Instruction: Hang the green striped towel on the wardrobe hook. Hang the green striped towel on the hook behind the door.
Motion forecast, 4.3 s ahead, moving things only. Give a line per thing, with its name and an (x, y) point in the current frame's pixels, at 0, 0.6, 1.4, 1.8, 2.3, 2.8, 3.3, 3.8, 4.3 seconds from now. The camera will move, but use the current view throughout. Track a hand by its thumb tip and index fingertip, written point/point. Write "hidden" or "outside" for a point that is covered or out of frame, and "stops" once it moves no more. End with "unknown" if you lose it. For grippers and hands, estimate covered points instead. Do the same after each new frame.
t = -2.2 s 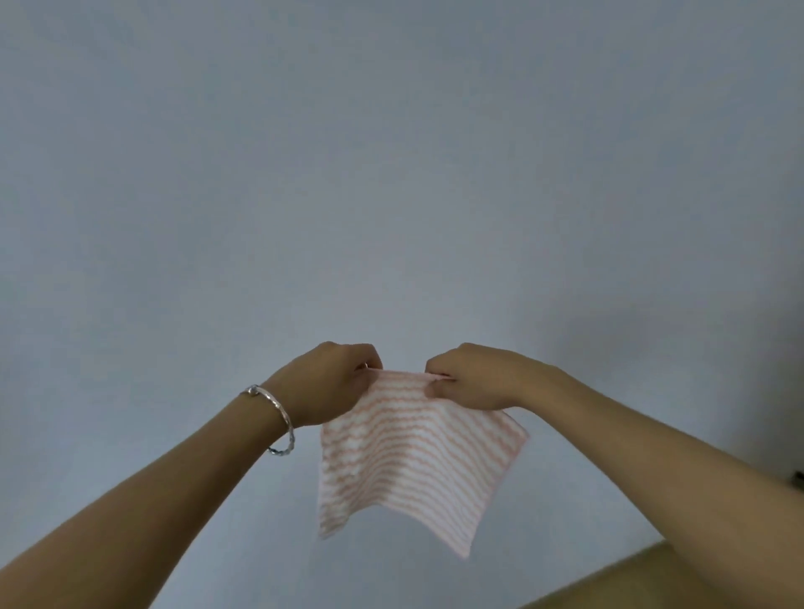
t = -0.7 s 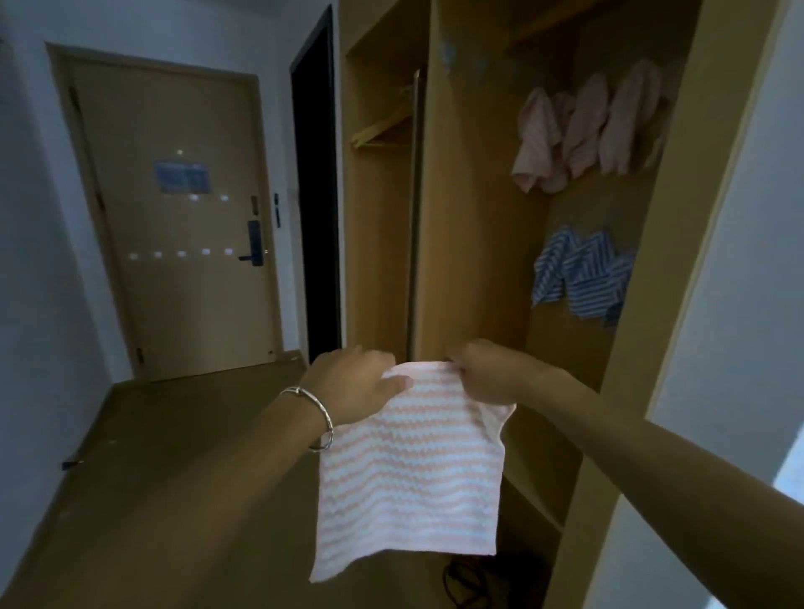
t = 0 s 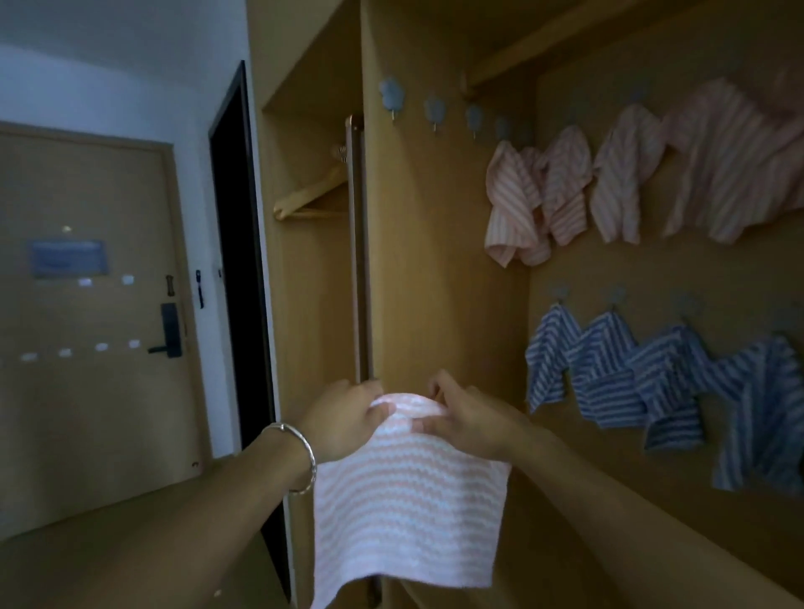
pink and white striped towel: (408, 496) (416, 283) (473, 217) (485, 199) (482, 210) (483, 213) (472, 195) hidden hidden
left hand: (396, 394)/(380, 397) (411, 198)/(422, 195) (466, 163)/(474, 137) (481, 125)/(477, 115) (480, 147)/(479, 125) (476, 172)/(477, 142) (386, 245)/(398, 213) outside unknown
right hand: (407, 417)/(423, 398) (452, 229)/(448, 229) (486, 160)/(481, 143) (486, 128)/(483, 116) (484, 148)/(476, 142) (479, 159)/(483, 139) (402, 211)/(410, 185) outside unknown

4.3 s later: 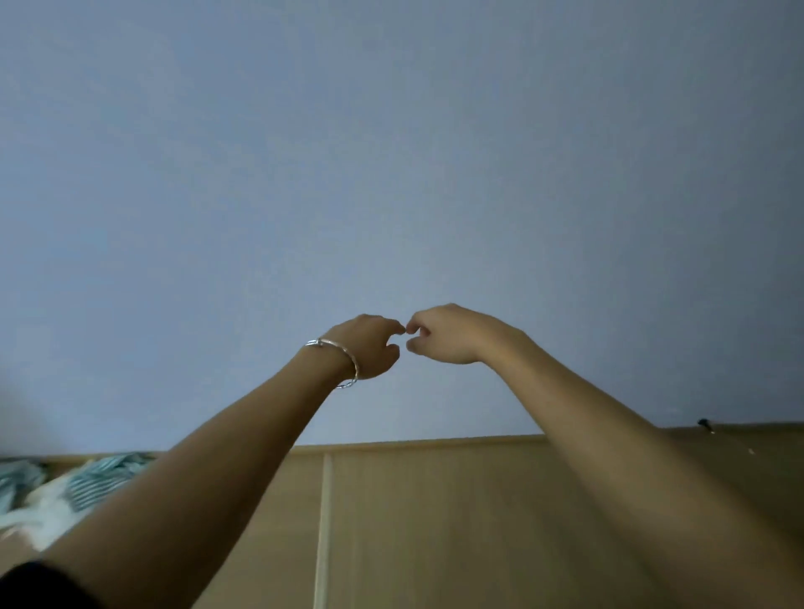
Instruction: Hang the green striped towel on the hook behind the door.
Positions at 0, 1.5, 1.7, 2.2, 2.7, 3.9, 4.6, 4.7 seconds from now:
left hand: (395, 339)/(405, 321) outside outside outside outside outside outside outside
right hand: (408, 338)/(405, 324) outside outside outside outside outside outside outside

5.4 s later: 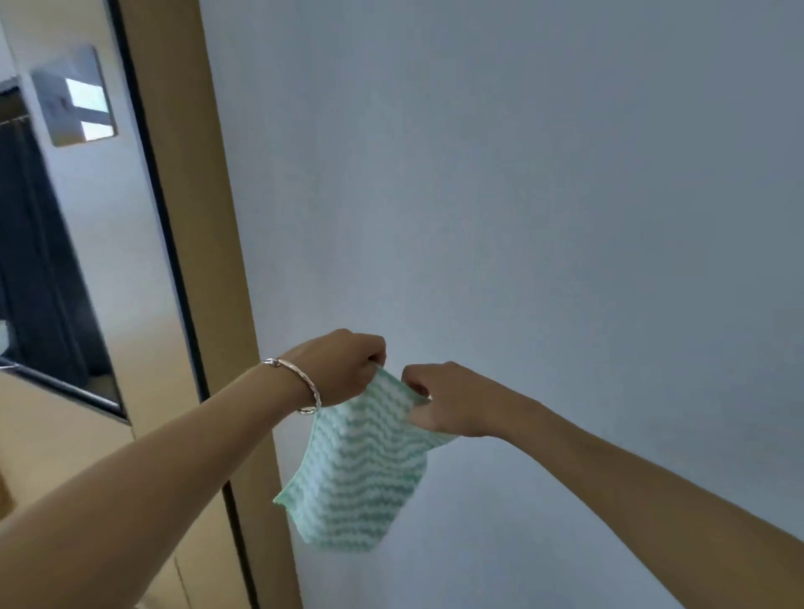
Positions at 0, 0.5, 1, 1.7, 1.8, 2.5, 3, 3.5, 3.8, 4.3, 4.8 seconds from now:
light green striped towel: (358, 465) outside hidden hidden hidden hidden hidden hidden hidden hidden hidden
left hand: (368, 353)/(374, 368) (661, 501)/(674, 535) unknown
right hand: (407, 409)/(417, 406) outside unknown

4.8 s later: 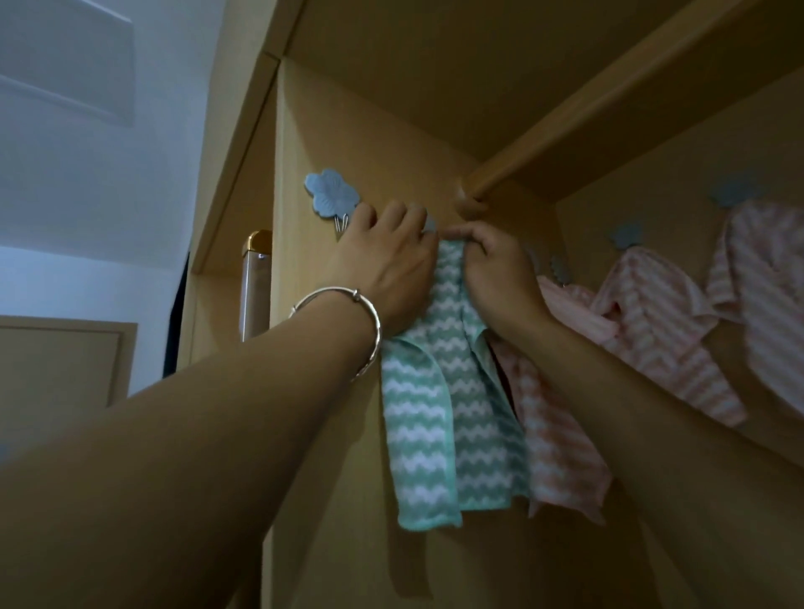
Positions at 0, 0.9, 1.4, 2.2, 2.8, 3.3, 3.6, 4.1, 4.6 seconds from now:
light green striped towel: (450, 396) (453, 413) (449, 433) (455, 369) hidden hidden hidden hidden hidden
left hand: (419, 259)/(413, 249) (421, 291)/(406, 281) (430, 371)/(419, 315) unknown
right hand: (470, 237)/(440, 223) (439, 274)/(430, 275) (449, 330)/(431, 306) outside unknown

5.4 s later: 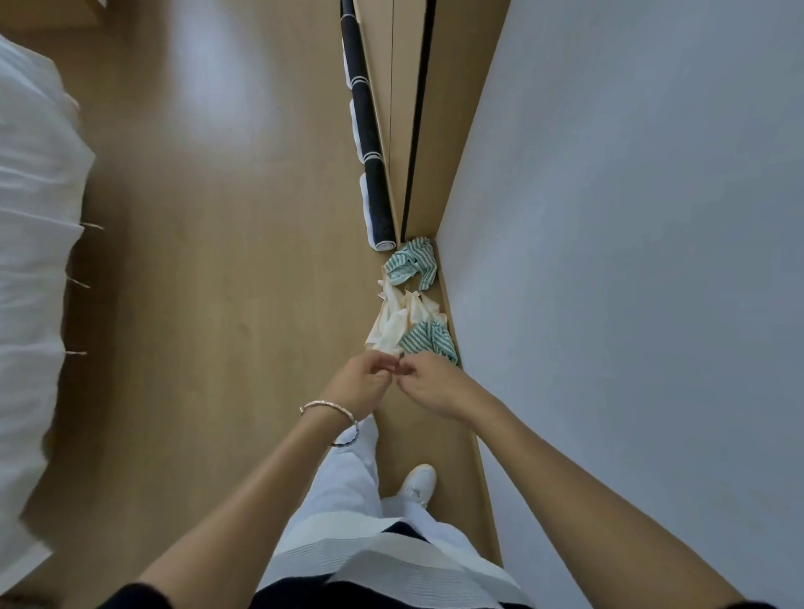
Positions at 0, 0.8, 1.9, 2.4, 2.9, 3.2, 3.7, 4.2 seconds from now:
dark green striped towel: (428, 339) (428, 339) (431, 347) (437, 242) (505, 59) outside outside hidden
left hand: (382, 373)/(401, 364) (390, 297)/(394, 291) (395, 341)/(399, 333) (437, 229)/(427, 233) outside outside unknown
right hand: (402, 377)/(395, 384) (422, 316)/(414, 320) (421, 341)/(422, 342) (429, 223)/(438, 228) outside outside unknown

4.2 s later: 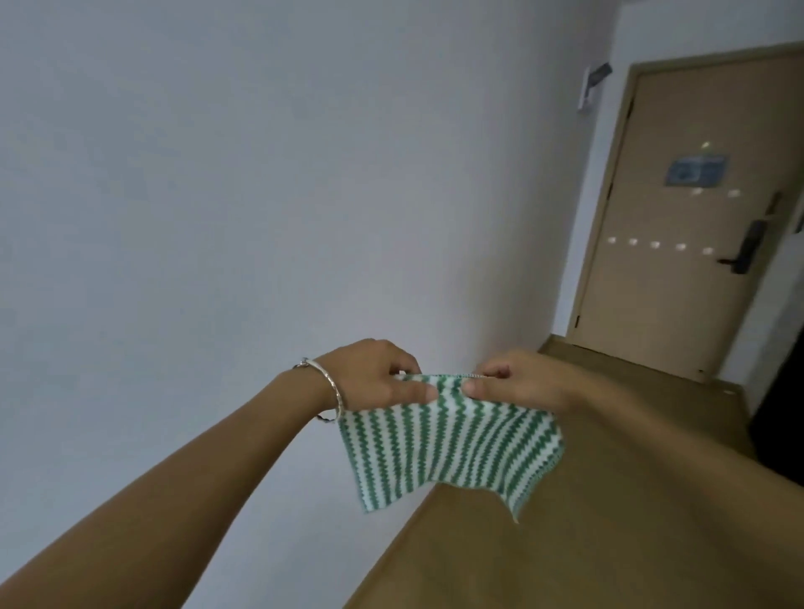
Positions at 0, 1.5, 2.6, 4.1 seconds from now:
dark green striped towel: (450, 439) outside outside outside
left hand: (445, 387)/(427, 395) outside outside outside
right hand: (456, 380)/(476, 402) outside outside outside

